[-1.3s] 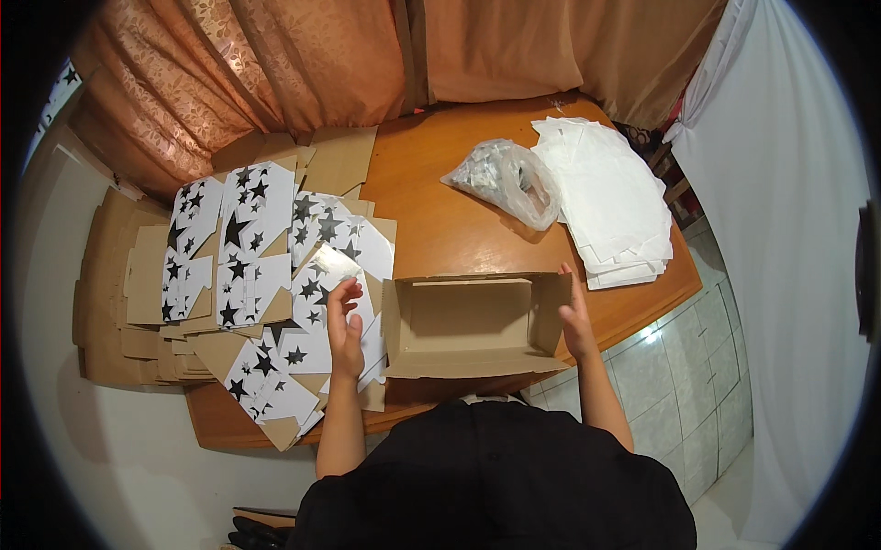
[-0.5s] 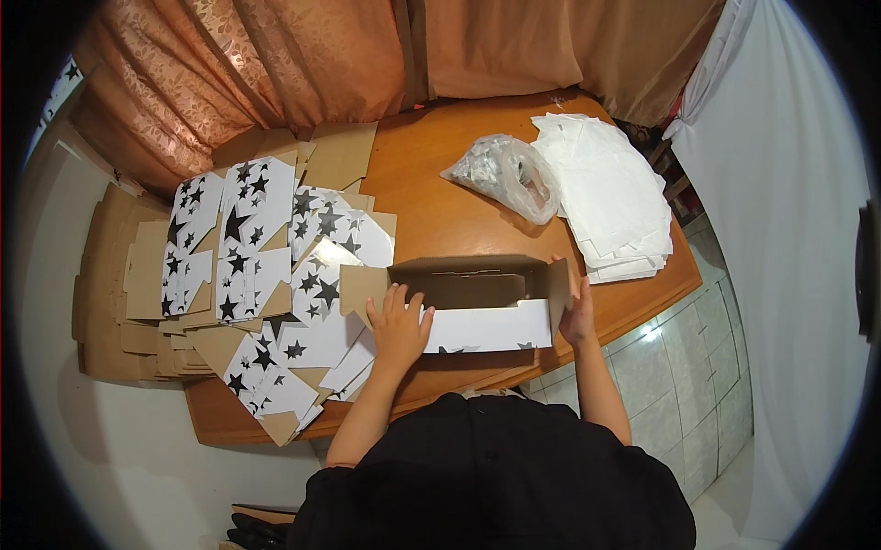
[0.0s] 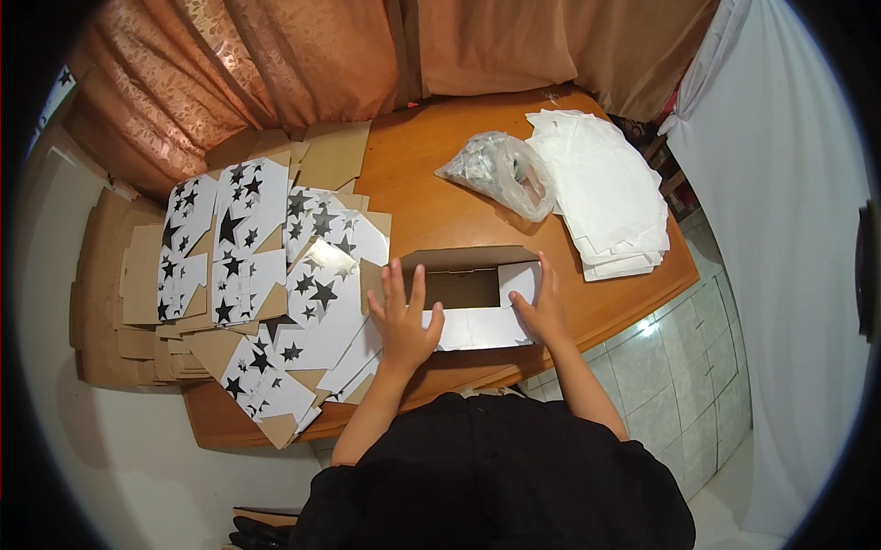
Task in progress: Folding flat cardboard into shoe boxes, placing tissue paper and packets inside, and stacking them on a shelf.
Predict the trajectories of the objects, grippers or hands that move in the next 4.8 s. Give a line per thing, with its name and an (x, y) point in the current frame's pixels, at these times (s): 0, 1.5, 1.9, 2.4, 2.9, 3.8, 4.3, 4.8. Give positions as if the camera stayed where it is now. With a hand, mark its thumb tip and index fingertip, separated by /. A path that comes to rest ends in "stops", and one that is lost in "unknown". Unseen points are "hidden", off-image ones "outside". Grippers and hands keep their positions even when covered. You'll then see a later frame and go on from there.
white shoe box with black stars: (465, 302) (459, 303) (462, 307) (470, 291) (464, 323) (469, 315) (469, 316) (492, 302)
left hand: (431, 308)/(415, 269) (423, 297)/(381, 264) (398, 285)/(378, 272) (319, 279)/(362, 270) (401, 337)/(384, 304) (465, 385)/(457, 365) (475, 361)/(459, 336) (479, 324)/(471, 321)
right hand: (515, 295)/(543, 253) (500, 293)/(524, 251) (539, 259)/(549, 245) (613, 236)/(571, 232) (536, 321)/(534, 293) (495, 357)/(495, 342) (475, 353)/(494, 326) (475, 332)/(474, 304)

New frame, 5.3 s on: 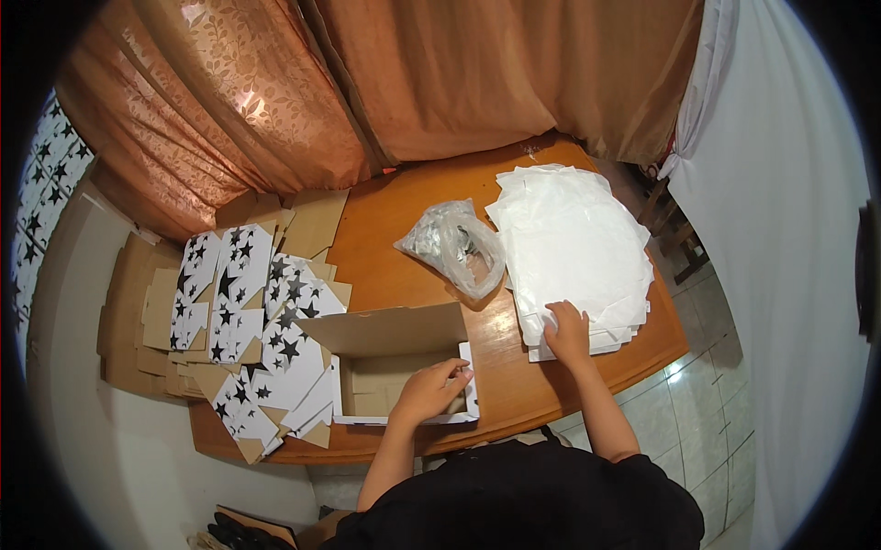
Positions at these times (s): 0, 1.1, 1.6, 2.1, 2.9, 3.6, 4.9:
sheet of white tissue paper: (574, 254) (592, 286) (422, 436) (388, 375) (415, 374) (420, 365) (424, 382)
left hand: (470, 375)/(463, 368) (528, 371)/(540, 365) (330, 416)/(331, 416) (343, 309)/(334, 302) (415, 383)/(429, 364) (376, 369)/(369, 367) (418, 391)/(436, 371)
right hand: (548, 327)/(548, 308) (599, 365)/(601, 351) (513, 438)/(519, 432) (467, 428)/(477, 433) (480, 418)/(488, 421) (489, 416)/(491, 420) (508, 389)/(512, 386)

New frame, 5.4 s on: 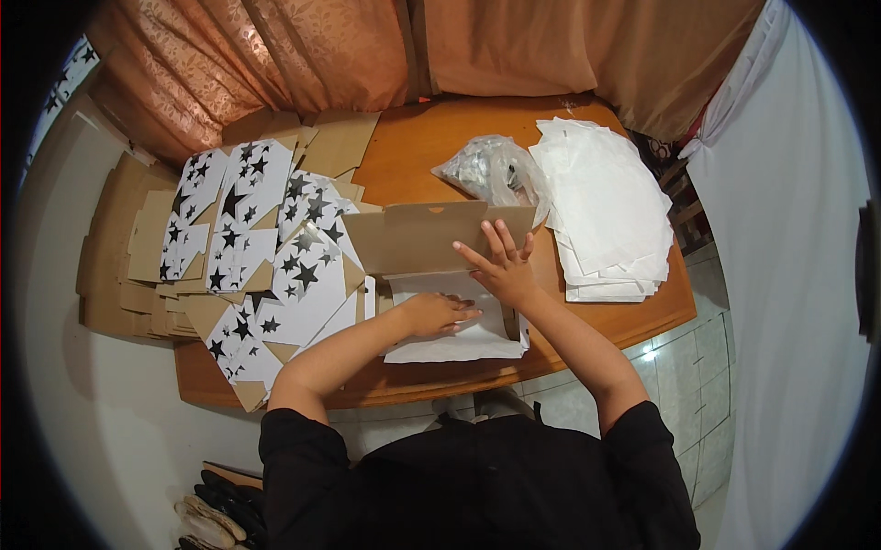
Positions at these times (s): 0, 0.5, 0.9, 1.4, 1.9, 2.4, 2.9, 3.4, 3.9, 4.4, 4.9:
small silica gel packet: hidden hidden hidden hidden hidden (524, 202) (534, 243) (490, 280) (463, 291) (464, 302) (460, 287)
left hand: (456, 330)/(479, 313) (461, 333)/(480, 322) (461, 336)/(477, 327) (446, 351)/(443, 335) (452, 339)/(434, 355) (452, 350)/(446, 323) (458, 304)/(470, 276) (429, 295)/(431, 296) (426, 298)/(427, 294) (426, 322)/(427, 312) (434, 308)/(443, 299)
right hand: (472, 262)/(457, 245) (476, 260)/(476, 261) (477, 275)/(480, 271) (527, 209)/(527, 199) (496, 205)/(500, 197) (525, 193)/(527, 193) (545, 246)/(546, 235) (503, 278)/(506, 273) (473, 291)/(473, 287) (477, 299)/(476, 293) (475, 286)/(476, 276)

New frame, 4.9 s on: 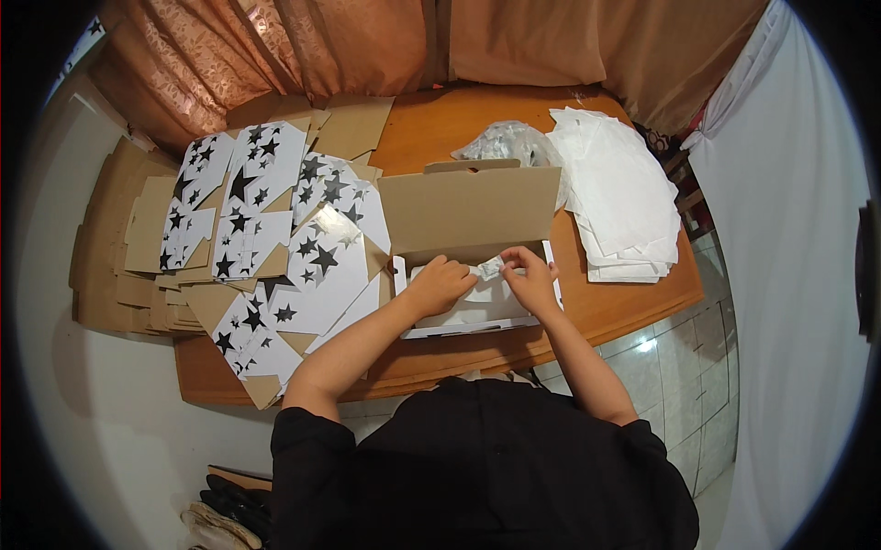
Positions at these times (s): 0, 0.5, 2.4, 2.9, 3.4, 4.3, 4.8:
small silica gel packet: (489, 268) (470, 284) hidden hidden hidden hidden hidden
left hand: (460, 291)/(470, 282) (453, 304)/(454, 295) (452, 343)/(463, 328) (443, 308)/(438, 283) stops
right hand: (504, 267)/(504, 258) (480, 285)/(477, 275) (508, 311)/(513, 297) (510, 306)/(512, 294) (484, 315)/(480, 308) (485, 298)/(487, 286) (529, 233)/(533, 215)

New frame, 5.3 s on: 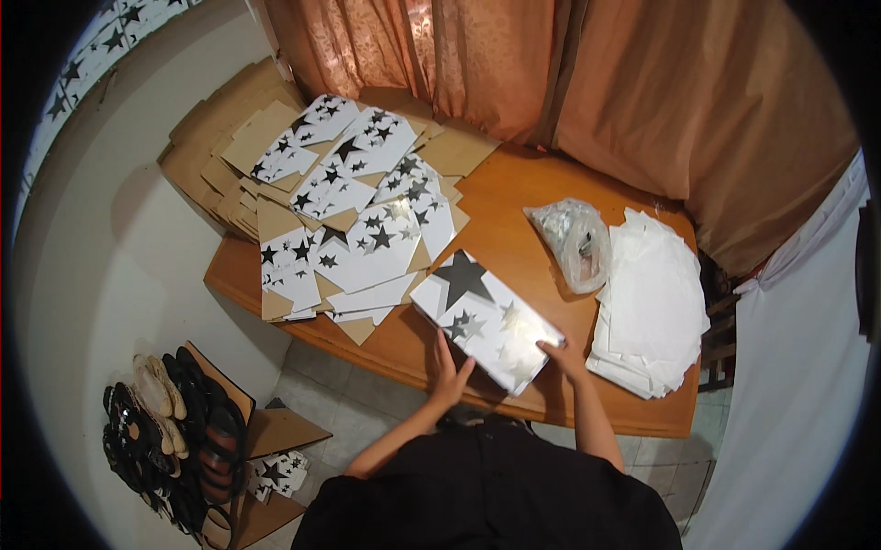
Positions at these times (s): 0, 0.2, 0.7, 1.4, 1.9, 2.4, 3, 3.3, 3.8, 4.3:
white shoe box with black stars: (487, 320) (475, 339) (344, 397) hidden hidden hidden hidden hidden hidden hidden
left hand: (470, 359)/(439, 331) (466, 374)/(432, 351) (353, 475)/(296, 430) unknown
right hand: (538, 345)/(546, 328) (523, 389)/(525, 347) (440, 458)/(426, 384) outside unknown

